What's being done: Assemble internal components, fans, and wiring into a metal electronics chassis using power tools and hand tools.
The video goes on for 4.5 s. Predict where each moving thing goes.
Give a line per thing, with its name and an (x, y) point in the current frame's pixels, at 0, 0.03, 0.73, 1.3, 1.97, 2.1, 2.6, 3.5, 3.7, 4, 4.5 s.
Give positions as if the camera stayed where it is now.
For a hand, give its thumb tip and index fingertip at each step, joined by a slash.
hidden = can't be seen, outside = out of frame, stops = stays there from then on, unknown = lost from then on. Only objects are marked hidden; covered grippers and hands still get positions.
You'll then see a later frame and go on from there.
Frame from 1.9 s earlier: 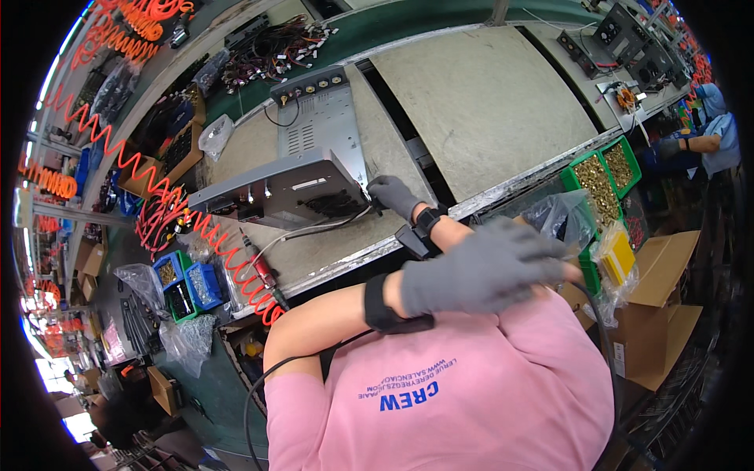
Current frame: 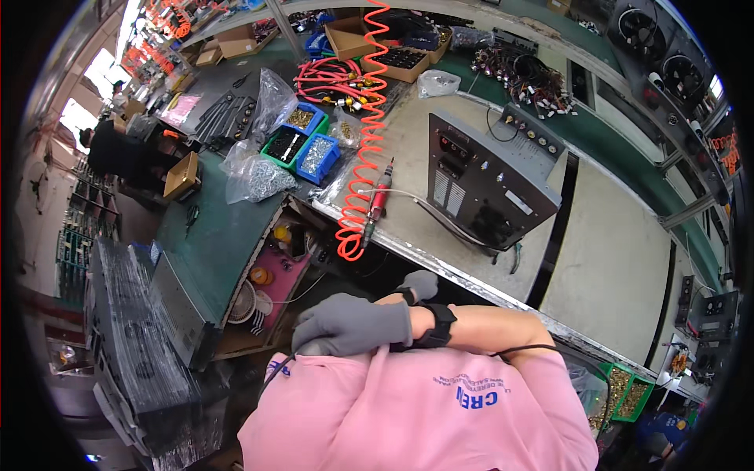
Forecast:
solenoid valve with red hose: hidden hidden hidden (361, 108) (347, 99) (339, 75) (405, 125) (406, 168) (399, 169) (393, 164) (395, 159)
left hand: (456, 288)/(456, 286) (455, 289)/(455, 287) (362, 234)/(364, 230) (358, 110)/(357, 106) (355, 102)/(347, 98) (340, 80)/(335, 74) (400, 142)/(399, 112) (406, 174)/(410, 165) (402, 173)/(403, 168) (396, 169)/(398, 158) (397, 165)/(398, 159)
right hand: (308, 357)/(300, 348) (309, 355)/(300, 348) (466, 251)/(462, 247) (335, 168)/(334, 162) (415, 199)/(426, 194) (420, 217)/(433, 215) (424, 146)/(427, 148) (430, 181)/(437, 174) (421, 180)/(431, 169) (410, 166)/(419, 159) (406, 174)/(416, 158)

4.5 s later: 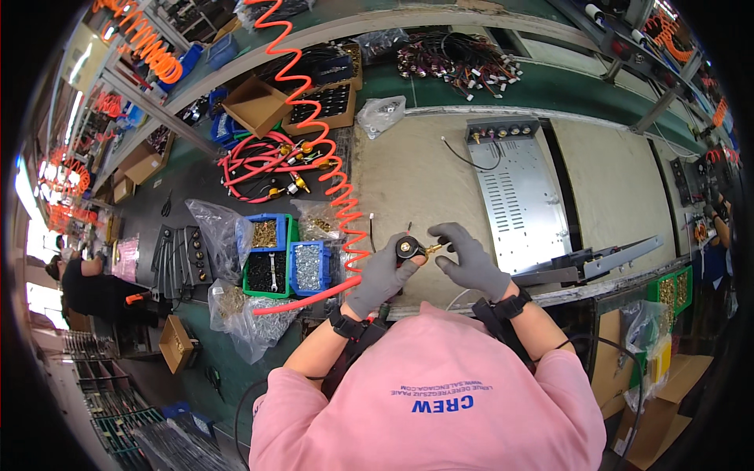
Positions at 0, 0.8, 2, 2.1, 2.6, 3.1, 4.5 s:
solenoid valve with red hose: (411, 248) (404, 249) (506, 248) (485, 259) (460, 236) (459, 225) (462, 187)
left hand: (422, 258)/(410, 243) (415, 259)/(401, 240) (384, 149)/(386, 141) (385, 140)/(388, 133) (387, 119)/(388, 119) (391, 114)/(390, 113) (444, 181)/(449, 167)
right hand: (434, 260)/(433, 235) (430, 252)/(425, 243) (535, 216)/(538, 196) (523, 221)/(525, 208) (495, 205)/(492, 200) (496, 199)/(493, 193) (497, 181)/(494, 176)

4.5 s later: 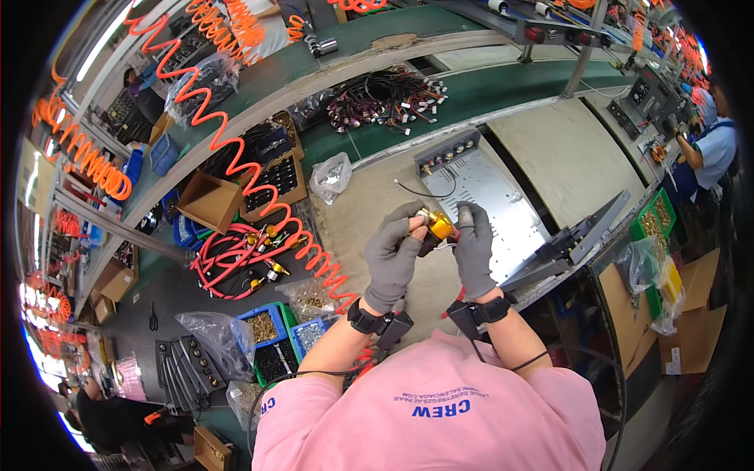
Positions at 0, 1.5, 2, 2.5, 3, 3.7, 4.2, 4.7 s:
solenoid valve with red hose: (436, 228) (416, 240) (432, 238) (466, 181) (479, 251) (493, 265) (495, 273) (500, 282)
right hand: (465, 209)/(459, 205) (445, 223)/(446, 220) (458, 222)/(455, 220) (486, 308)/(483, 295) (500, 303)/(504, 294) (474, 312)/(473, 310) (486, 308)/(485, 307) (498, 306)/(499, 302)

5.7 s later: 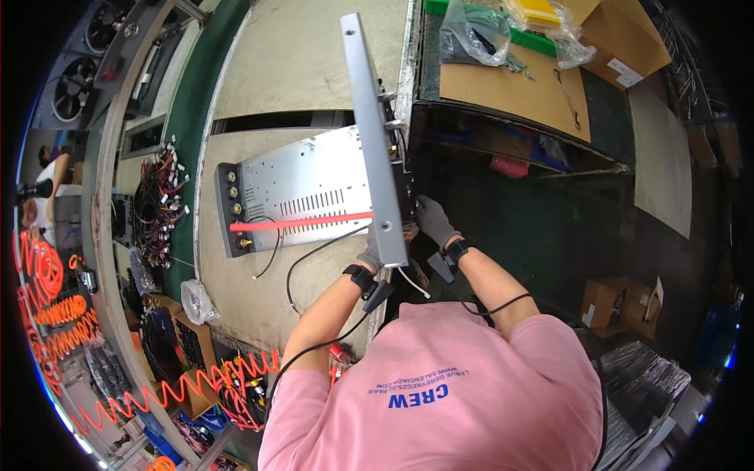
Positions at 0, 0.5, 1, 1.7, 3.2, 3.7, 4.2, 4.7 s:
solenoid valve with red hose: (370, 217) (328, 227) (323, 229) (332, 228) (255, 242) (277, 238) (299, 234) (319, 231)
steel wrench: (568, 100) (568, 100) (568, 100) (568, 100) (524, 106) (429, 214) (417, 217) (420, 228)
left hand: (409, 227)/(407, 220) (405, 228)/(397, 225) (406, 230)/(395, 227) (408, 230)/(406, 221) (406, 213)/(408, 207) (393, 224)/(395, 221) (410, 229)/(407, 227) (415, 221)/(413, 219)
right hand: (411, 199)/(413, 197) (415, 196)/(414, 198) (413, 200)/(413, 203) (409, 214)/(408, 207) (532, 134)/(525, 131) (436, 203)/(441, 219) (413, 208)/(417, 223) (425, 230)/(420, 239)

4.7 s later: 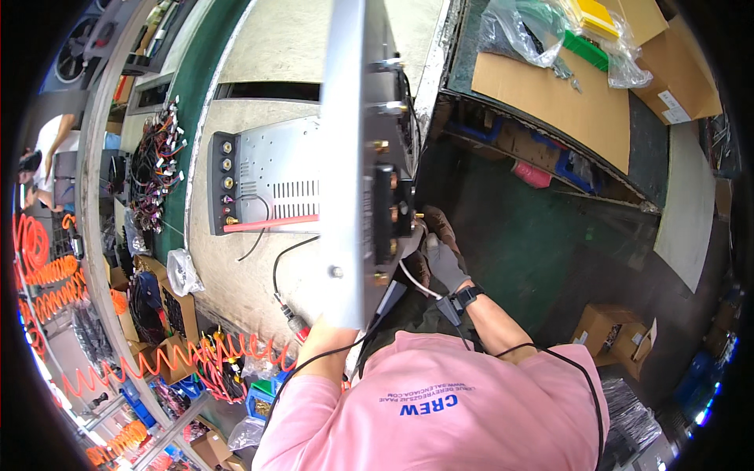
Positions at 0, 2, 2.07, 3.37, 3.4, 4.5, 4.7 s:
grey metal chassis with upright panel: (336, 177) (336, 177) (336, 177) (336, 177) (336, 177) (316, 111) (270, 120)
solenoid valve with red hose: (315, 219) (379, 213) (378, 215) (418, 210) (418, 211) (266, 226) (266, 226)
steel wrench: (425, 233) hidden hidden hidden hidden (626, 53) (626, 53)
left hand: (421, 225)/(419, 222) (419, 228)/(416, 213) (416, 227)/(412, 214) (433, 224)/(417, 200) (432, 223)/(416, 199) (375, 139)/(368, 151) (341, 169)/(340, 173)
right hand: (431, 235)/(424, 241) (420, 237)/(423, 231) (420, 239)/(422, 232) (438, 245)/(444, 240) (437, 242)/(443, 237) (408, 116)/(408, 106) (401, 50)/(404, 44)

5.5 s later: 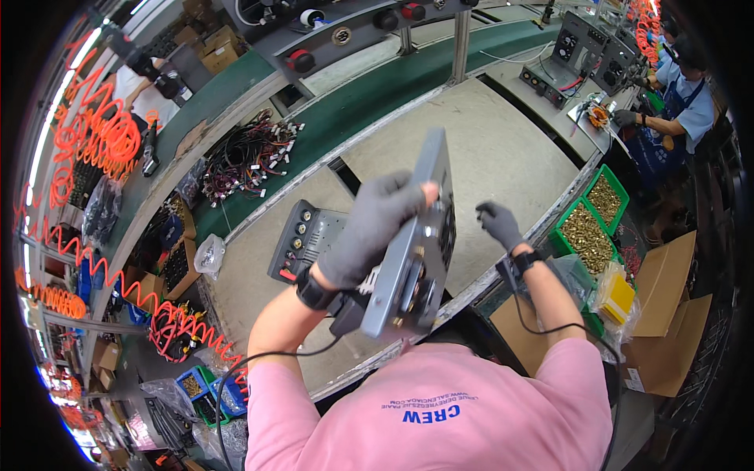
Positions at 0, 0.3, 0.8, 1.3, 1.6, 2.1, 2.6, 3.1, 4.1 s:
grey metal chassis with upright panel: (389, 259) (415, 199) (400, 195) (454, 143) (471, 127) (471, 127) hidden hidden hidden
left hand: (435, 186)/(435, 201) (440, 108)/(447, 110) (316, 265)/(313, 267) (383, 198)/(388, 197) (398, 157)/(388, 112) outside unknown
right hand: (480, 215)/(476, 208) (468, 259)/(469, 249) (464, 272)/(472, 253) (460, 276)/(469, 256) (448, 204)/(452, 195) (433, 212)/(334, 83) outside/(128, 438) outside outside

